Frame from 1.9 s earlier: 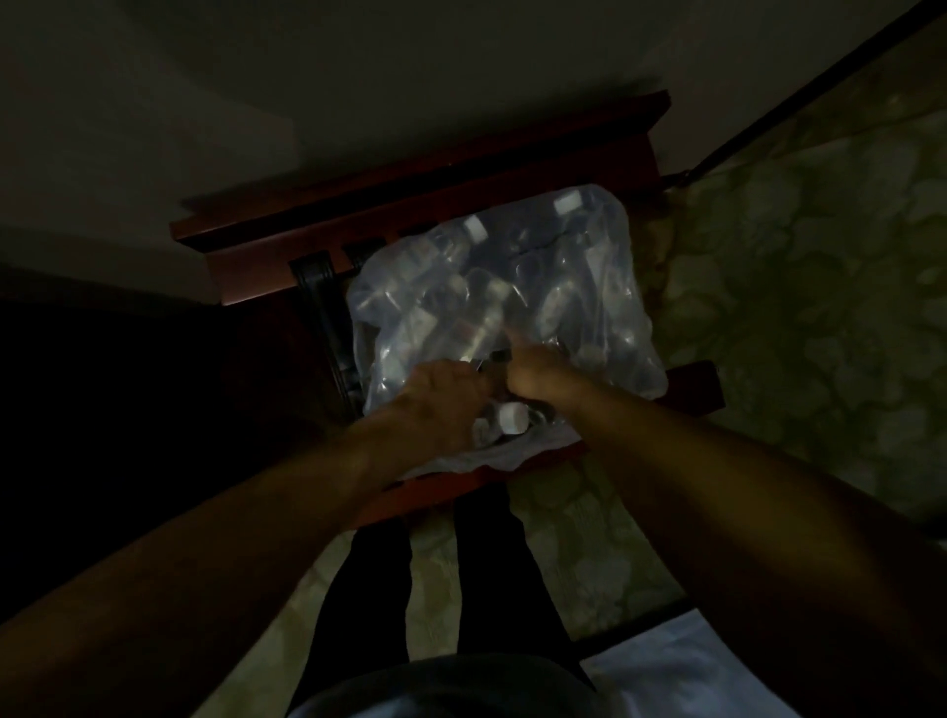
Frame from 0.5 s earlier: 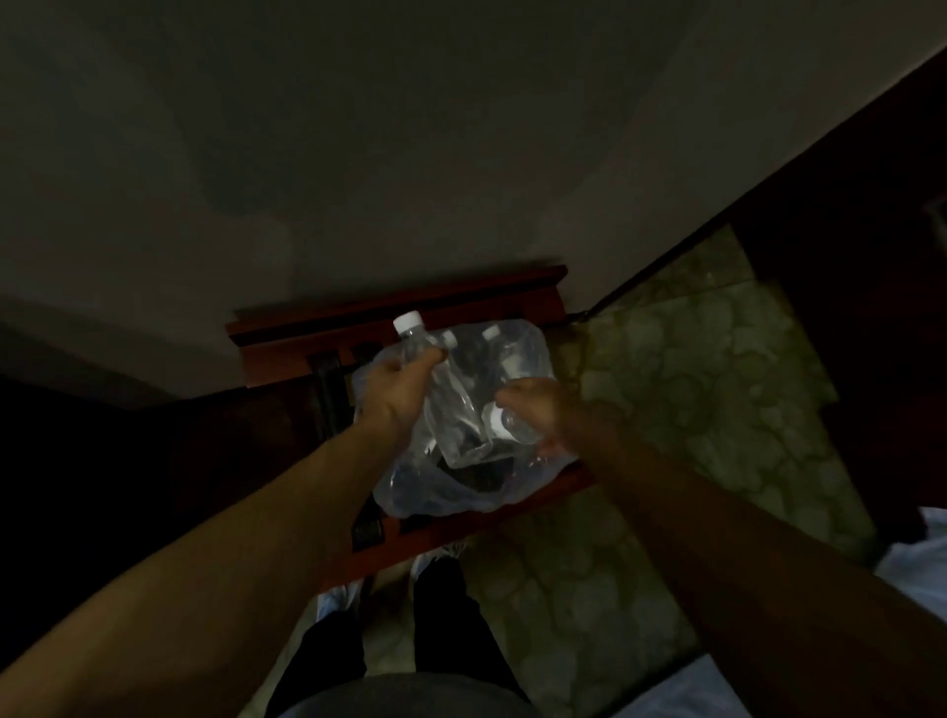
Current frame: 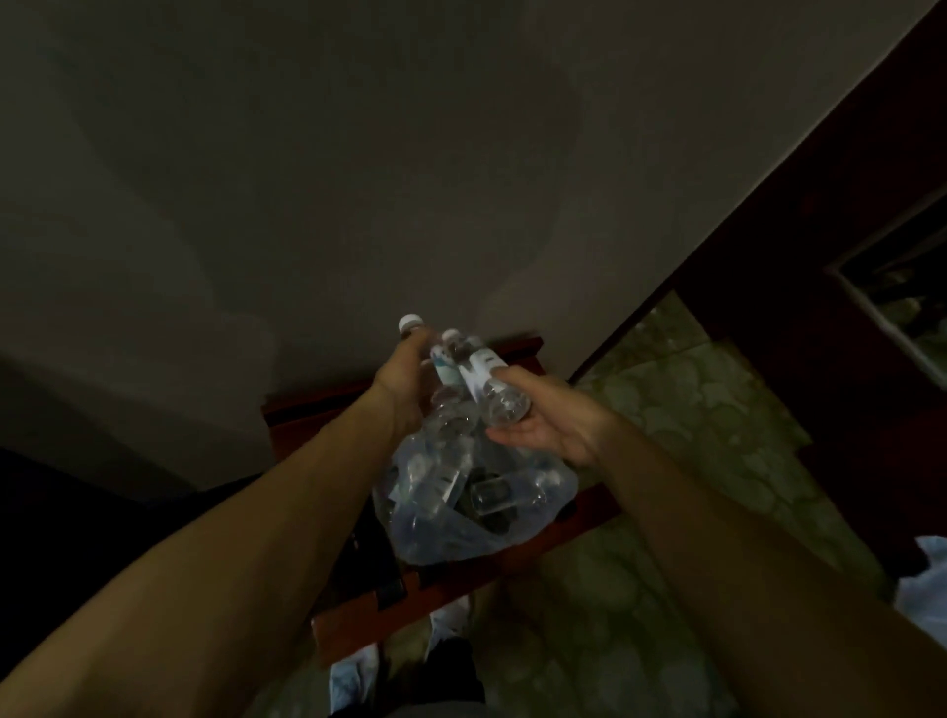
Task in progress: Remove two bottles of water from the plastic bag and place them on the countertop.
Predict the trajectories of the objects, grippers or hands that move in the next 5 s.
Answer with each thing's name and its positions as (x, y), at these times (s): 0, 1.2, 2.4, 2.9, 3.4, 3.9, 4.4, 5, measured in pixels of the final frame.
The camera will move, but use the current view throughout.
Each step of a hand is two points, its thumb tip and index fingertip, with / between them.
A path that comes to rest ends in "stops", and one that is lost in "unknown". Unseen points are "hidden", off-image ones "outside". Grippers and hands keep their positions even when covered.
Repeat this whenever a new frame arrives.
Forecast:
clear water bottle with white cap: (485, 376) outside hidden hidden hidden hidden hidden hidden
right hand: (487, 374)/(485, 387) outside/(11, 239) unknown

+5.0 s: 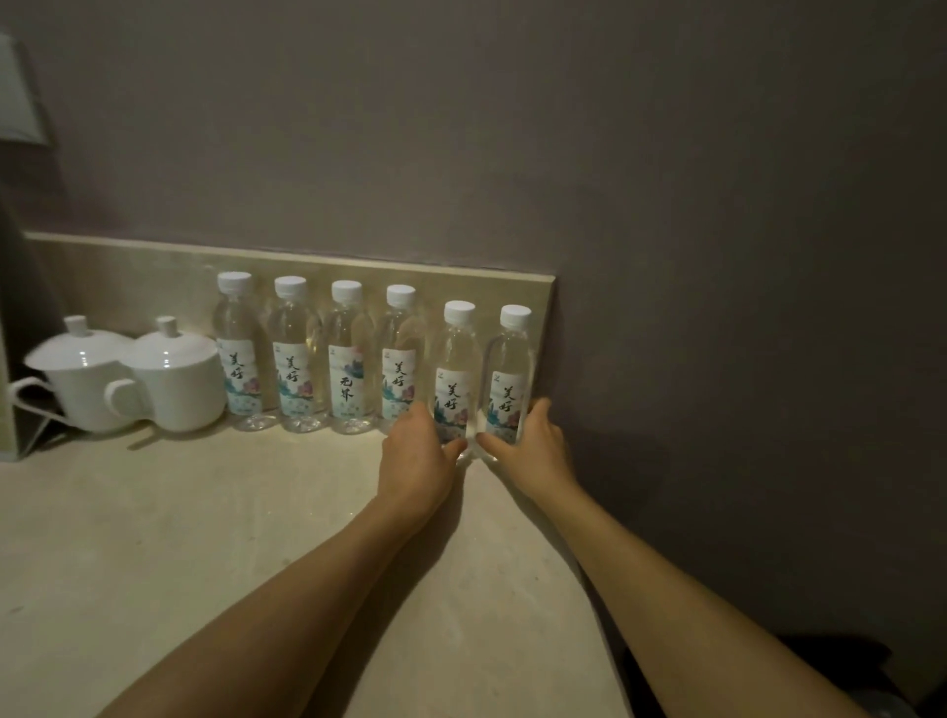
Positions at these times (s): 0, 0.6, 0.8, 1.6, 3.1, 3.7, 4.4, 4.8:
clear water bottle with white cap: (453, 382) (453, 372) (453, 369) (450, 361) (446, 362) (470, 375) hidden hidden
clear water bottle with white cap: (506, 385) (505, 375) (503, 372) (500, 363) (496, 365) (520, 376) hidden hidden
left hand: (465, 436)/(439, 410) (464, 433)/(433, 403) (464, 430)/(438, 403) (456, 419)/(433, 393) (460, 408)/(449, 420) (600, 432)/(603, 467) outside outside
right hand: (473, 434)/(519, 415) (479, 424)/(520, 406) (477, 419)/(519, 403) (475, 409)/(512, 393) (488, 409)/(509, 398) (653, 443)/(648, 460) outside outside

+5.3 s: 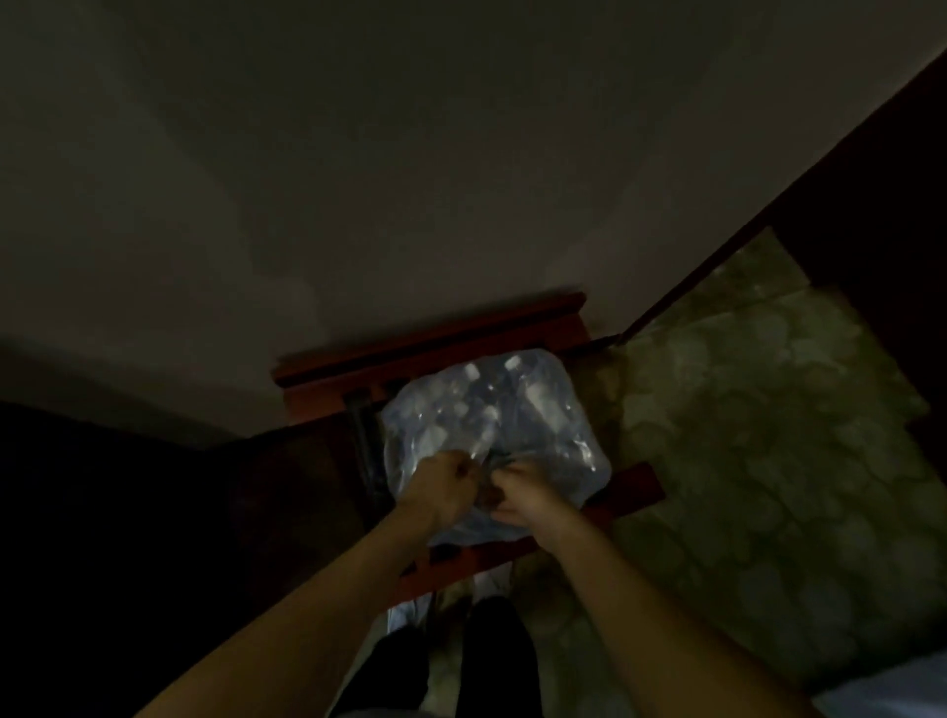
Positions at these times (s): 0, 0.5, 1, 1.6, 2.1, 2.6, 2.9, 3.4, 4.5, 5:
clear water bottle with white cap: hidden hidden hidden hidden (469, 478) (490, 446) (487, 430) (482, 346) (204, 243) hidden
clear water bottle with white cap: hidden hidden hidden (489, 488) (508, 473) (538, 480) (537, 460) (551, 365) (487, 317) hidden
left hand: (473, 465)/(473, 484) (470, 469)/(461, 458) (466, 485)/(444, 461) (482, 503)/(469, 486) (487, 465)/(494, 474) (503, 412)/(484, 439) (492, 385)/(487, 420) (490, 301)/(495, 347) (389, 520)/(311, 290) unknown
right hand: (487, 471)/(484, 475) (489, 463)/(483, 470) (486, 459)/(483, 466) (488, 473)/(485, 467) (496, 453)/(492, 452) (512, 456)/(513, 465) (510, 434)/(521, 460) (514, 336)/(516, 349) (404, 429)/(399, 318) unknown

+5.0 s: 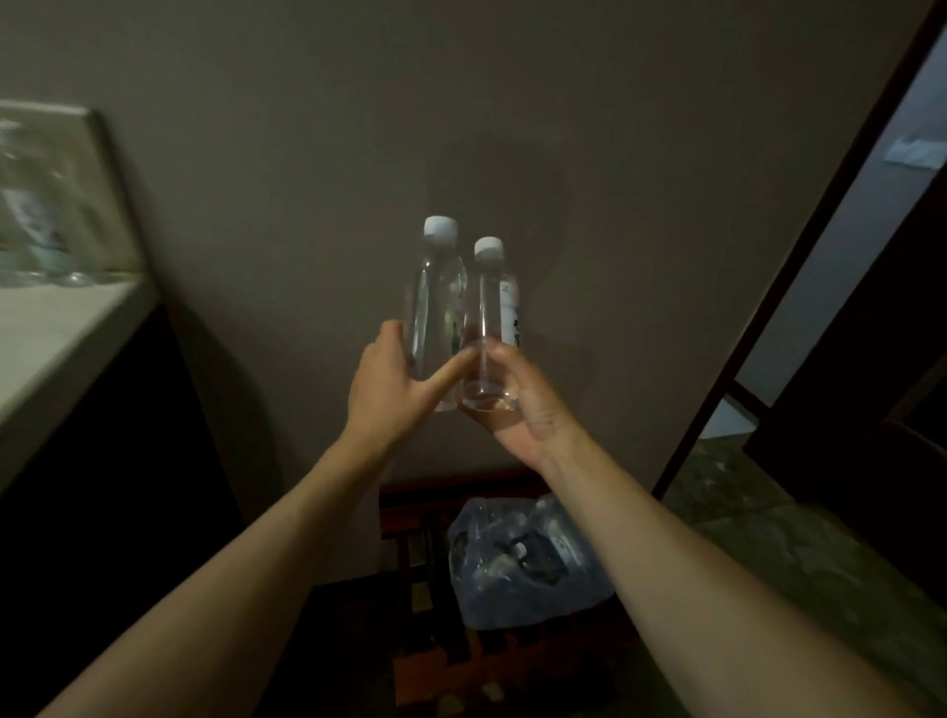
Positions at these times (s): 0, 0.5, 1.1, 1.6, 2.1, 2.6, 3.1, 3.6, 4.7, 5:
clear water bottle with white cap: (436, 314) (103, 279) outside outside outside outside outside outside stops
clear water bottle with white cap: (491, 326) (156, 296) outside outside outside outside outside outside outside outside
left hand: (477, 350)/(429, 338) (103, 320)/(106, 283) outside outside outside outside outside outside outside outside
right hand: (473, 344)/(461, 343) (120, 306)/(118, 306) outside outside outside outside outside outside outside outside

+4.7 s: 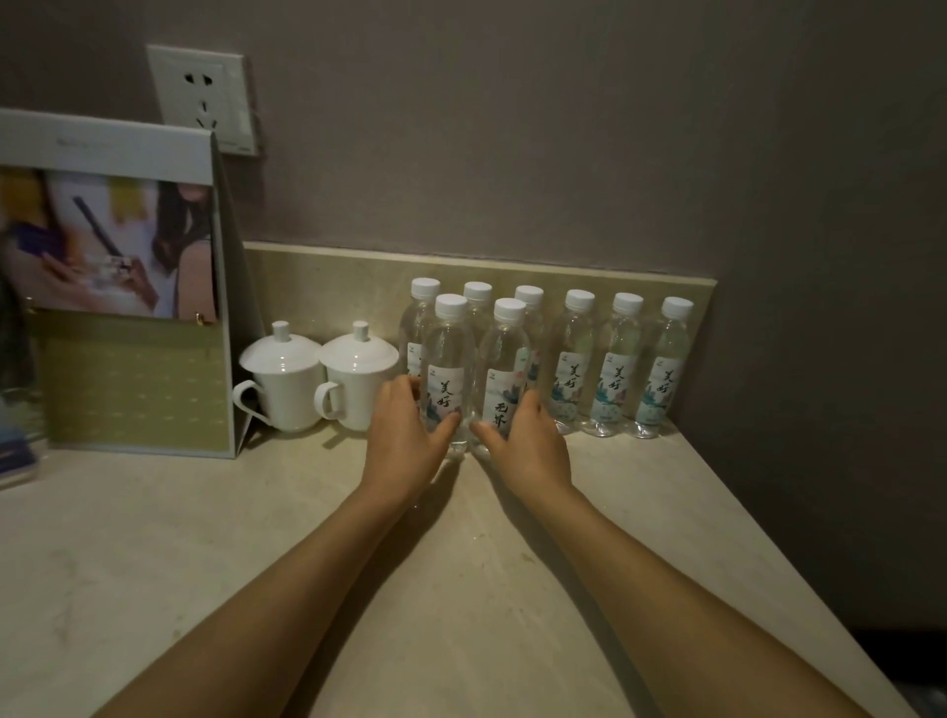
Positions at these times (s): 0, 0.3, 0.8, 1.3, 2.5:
left hand: (459, 408)/(429, 378) (463, 412)/(429, 374) (457, 411)/(433, 381) (458, 414)/(431, 382) outside
right hand: (472, 418)/(518, 394) (482, 430)/(522, 413) (491, 428)/(515, 423) (490, 428)/(510, 424) outside

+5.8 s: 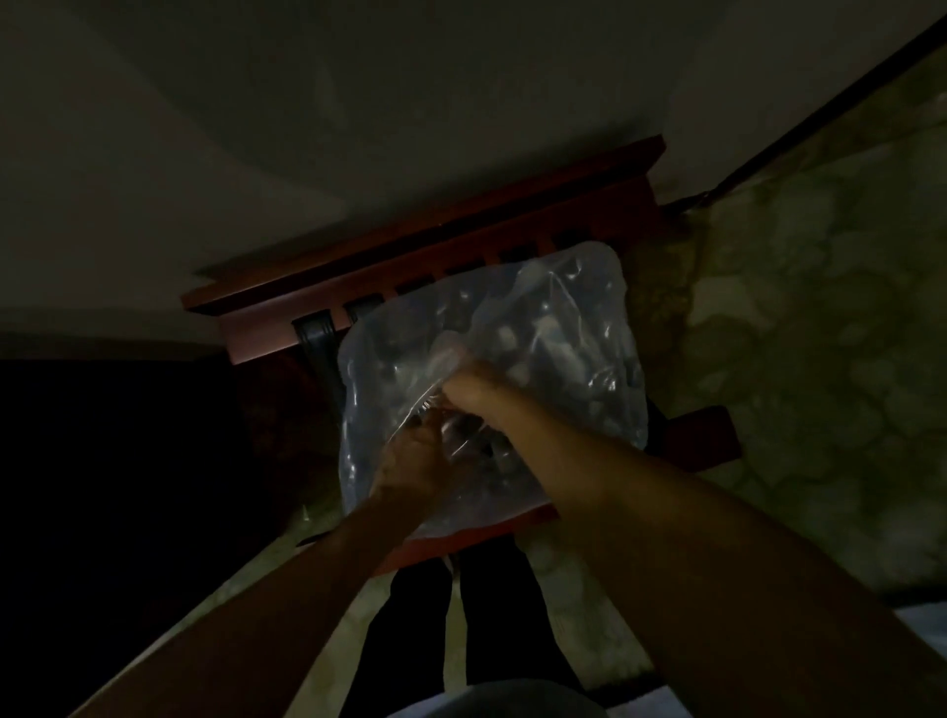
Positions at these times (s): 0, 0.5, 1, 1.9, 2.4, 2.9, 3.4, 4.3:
clear water bottle with white cap: hidden (450, 454) (377, 476) (361, 504) (313, 493) outside hidden hidden
clear water bottle with white cap: hidden hidden hidden hidden (445, 444) (170, 471) hidden hidden
left hand: (475, 450)/(445, 404) (475, 493)/(462, 421) (373, 534)/(382, 443) (370, 528)/(344, 437) (337, 522)/(273, 407) outside unknown

